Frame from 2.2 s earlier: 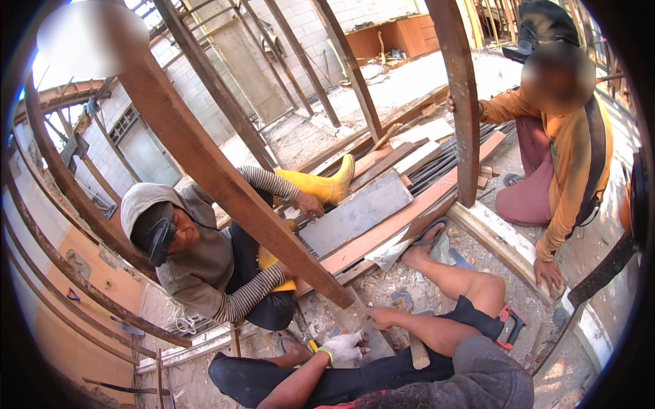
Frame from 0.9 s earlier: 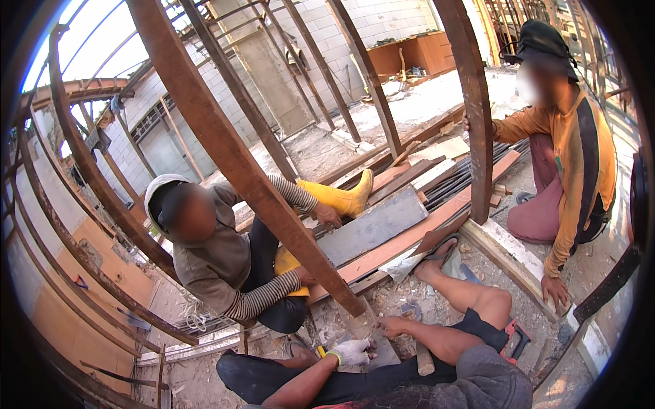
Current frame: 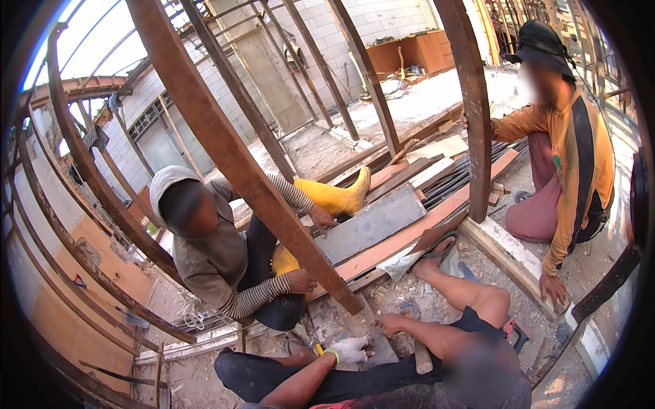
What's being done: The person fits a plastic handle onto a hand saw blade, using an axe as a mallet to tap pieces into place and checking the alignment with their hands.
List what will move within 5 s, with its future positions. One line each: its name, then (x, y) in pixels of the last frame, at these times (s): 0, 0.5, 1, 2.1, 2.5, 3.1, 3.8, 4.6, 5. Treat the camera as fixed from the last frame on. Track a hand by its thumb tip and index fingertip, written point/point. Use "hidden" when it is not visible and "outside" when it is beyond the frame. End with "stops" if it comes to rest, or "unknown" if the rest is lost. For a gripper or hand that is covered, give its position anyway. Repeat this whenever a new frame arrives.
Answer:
broken grey wooden block with a rectangular hole: hidden (361, 346) (360, 347) (368, 328) (368, 332) (367, 332) (367, 332) (365, 315) (363, 316)
left hand: (374, 354)/(372, 345) (370, 351)/(365, 342) (348, 329)/(334, 323) (354, 333)/(345, 318) (356, 335)/(347, 326) (354, 336)/(348, 332) (358, 340)/(347, 339) (353, 327)/(344, 330) (352, 326)/(342, 329)
right hand: (381, 333)/(374, 325) (386, 313)/(387, 308) (413, 311)/(429, 294) (380, 317)/(380, 314) (382, 322)/(379, 317) (384, 321)/(376, 322) (381, 316)/(373, 311) (385, 312)/(383, 308) (381, 314)/(380, 310)

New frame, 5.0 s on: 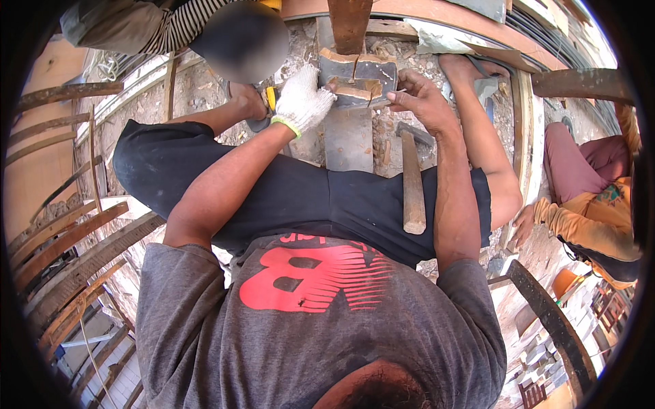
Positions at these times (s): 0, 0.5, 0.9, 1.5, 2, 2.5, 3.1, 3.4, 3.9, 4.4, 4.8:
broken grey wooden block with a rectangular hole: (357, 80) (360, 77) (389, 88) (393, 109) (386, 111) (389, 102) (358, 80) (359, 78) (359, 81) stops
left hand: (334, 86)/(316, 84) (341, 83)/(321, 81) (345, 101)/(344, 77) (331, 134)/(333, 132) (330, 133)/(343, 126) (328, 119)/(343, 95) (342, 92)/(339, 67) (343, 96)/(341, 64) (341, 100)/(336, 67) (342, 103)/(337, 68) (309, 45)/(341, 58)
right hand: (388, 95)/(386, 84) (391, 79)/(384, 68) (397, 95)/(414, 66) (441, 106)/(447, 105) (432, 109)/(435, 112) (400, 115)/(418, 78) (383, 99)/(373, 77) (383, 97)/(379, 70) (377, 103)/(382, 68) (373, 108)/(381, 72) (378, 105)/(382, 67)

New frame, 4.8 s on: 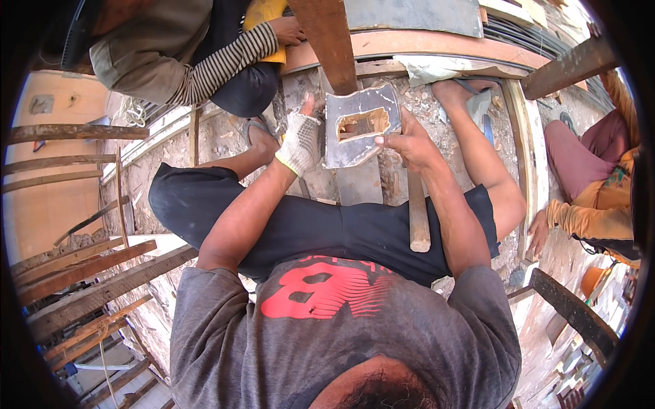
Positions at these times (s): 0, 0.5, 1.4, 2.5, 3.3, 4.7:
broken grey wooden block with a rectangular hole: (361, 125) (354, 154) (84, 187) hidden hidden hidden
small axe with a wooden handle: (418, 201) (418, 201) hidden (420, 190) (378, 191) (379, 187)
chisel with a yellow and black handle: (287, 144) (287, 144) (287, 144) (287, 144) (287, 113) (352, 146)
left hand: (313, 94)/(342, 102) (338, 117)/(353, 128) (92, 199)/(84, 196) (304, 141)/(296, 135) (298, 134)/(287, 127) unknown
right hand: (377, 140)/(378, 106) (374, 166)/(366, 119) (421, 129)/(414, 97) (405, 173)/(406, 157) (354, 163)/(363, 137) (361, 158)/(361, 148)

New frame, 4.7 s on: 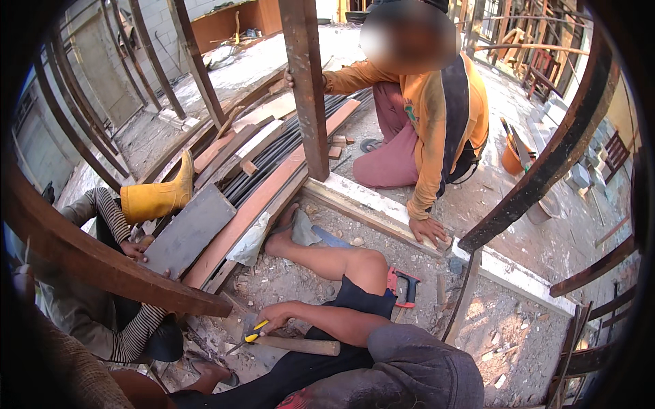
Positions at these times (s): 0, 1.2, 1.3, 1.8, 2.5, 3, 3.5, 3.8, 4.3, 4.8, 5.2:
small axe with a wooden handle: (290, 344) (316, 342) (315, 335) (236, 269) (232, 254) stops
chisel with a yellow and black handle: (251, 335) (256, 322) (257, 309) (219, 228) stops
hand saw with an orange and black handle: (368, 264) (368, 264) (368, 264) (368, 264) (368, 264) (368, 264) (373, 266) (368, 271) (390, 246) (196, 237) (211, 268)
right hand: (263, 337)/(261, 331) (273, 329)/(273, 331) (271, 322)/(271, 324) (220, 249)/(227, 246) (205, 302)/(210, 287) (400, 325)/(394, 278) (382, 286)/(388, 271) (385, 288)/(390, 268) (427, 277)/(433, 269) (228, 251)/(223, 236) (228, 262)/(223, 259)

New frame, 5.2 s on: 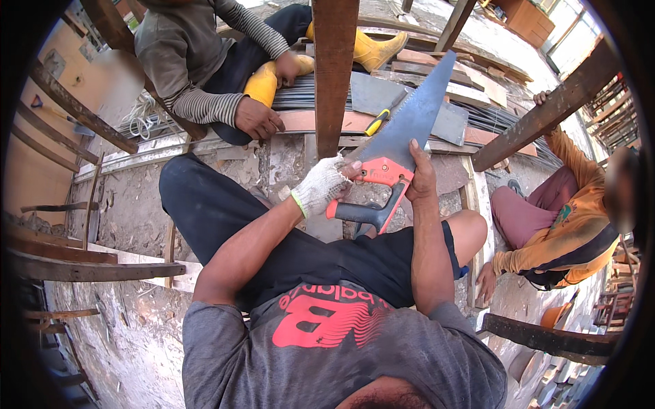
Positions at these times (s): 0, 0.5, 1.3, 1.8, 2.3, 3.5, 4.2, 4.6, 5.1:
hand saw with an orange and black handle: (402, 138) (404, 139) (386, 130) (276, 132) (261, 176) (265, 173) (263, 172) (259, 168) (248, 169)
left hand: (360, 163)/(356, 178) (347, 175)/(348, 170) (334, 173)/(328, 182) (311, 193)/(321, 140) (260, 168)/(254, 140) (272, 173)/(281, 164) (272, 171)/(282, 161) (255, 190)/(284, 169) (294, 186)/(291, 172)
right hand: (406, 147)/(398, 139) (399, 142)/(395, 135) (372, 186)/(362, 163) (350, 215)/(340, 196) (358, 180)/(349, 159) (358, 164)/(356, 164) (354, 166)/(355, 165) (352, 163)/(352, 161) (336, 189)/(338, 166)

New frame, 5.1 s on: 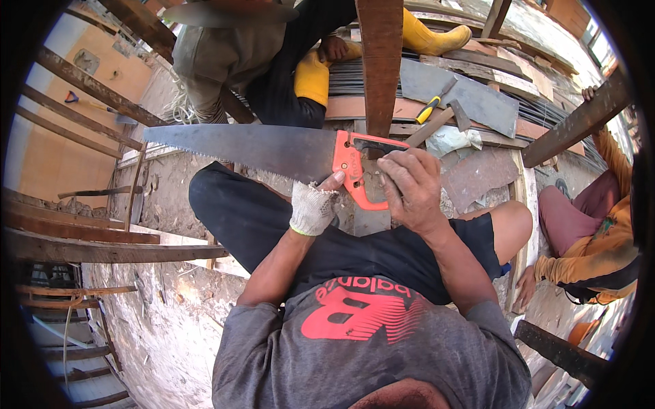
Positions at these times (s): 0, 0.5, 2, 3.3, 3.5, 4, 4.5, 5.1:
hand saw with an orange and black handle: (295, 155) (283, 157) (296, 219) (302, 244) stops
left hand: (342, 174)/(339, 159) (343, 171)/(335, 161) (316, 227)/(302, 191) (317, 227)/(306, 220) (315, 222)/(323, 206) (320, 219)/(322, 205) (327, 220)/(325, 200) (316, 209)/(310, 189)
right hand: (386, 178)/(387, 155) (367, 196)/(365, 189) (350, 220)/(345, 197) (365, 226)/(347, 220) (370, 220)/(347, 210) (367, 226)/(354, 226) (363, 207)/(363, 202) (365, 216)/(362, 212)

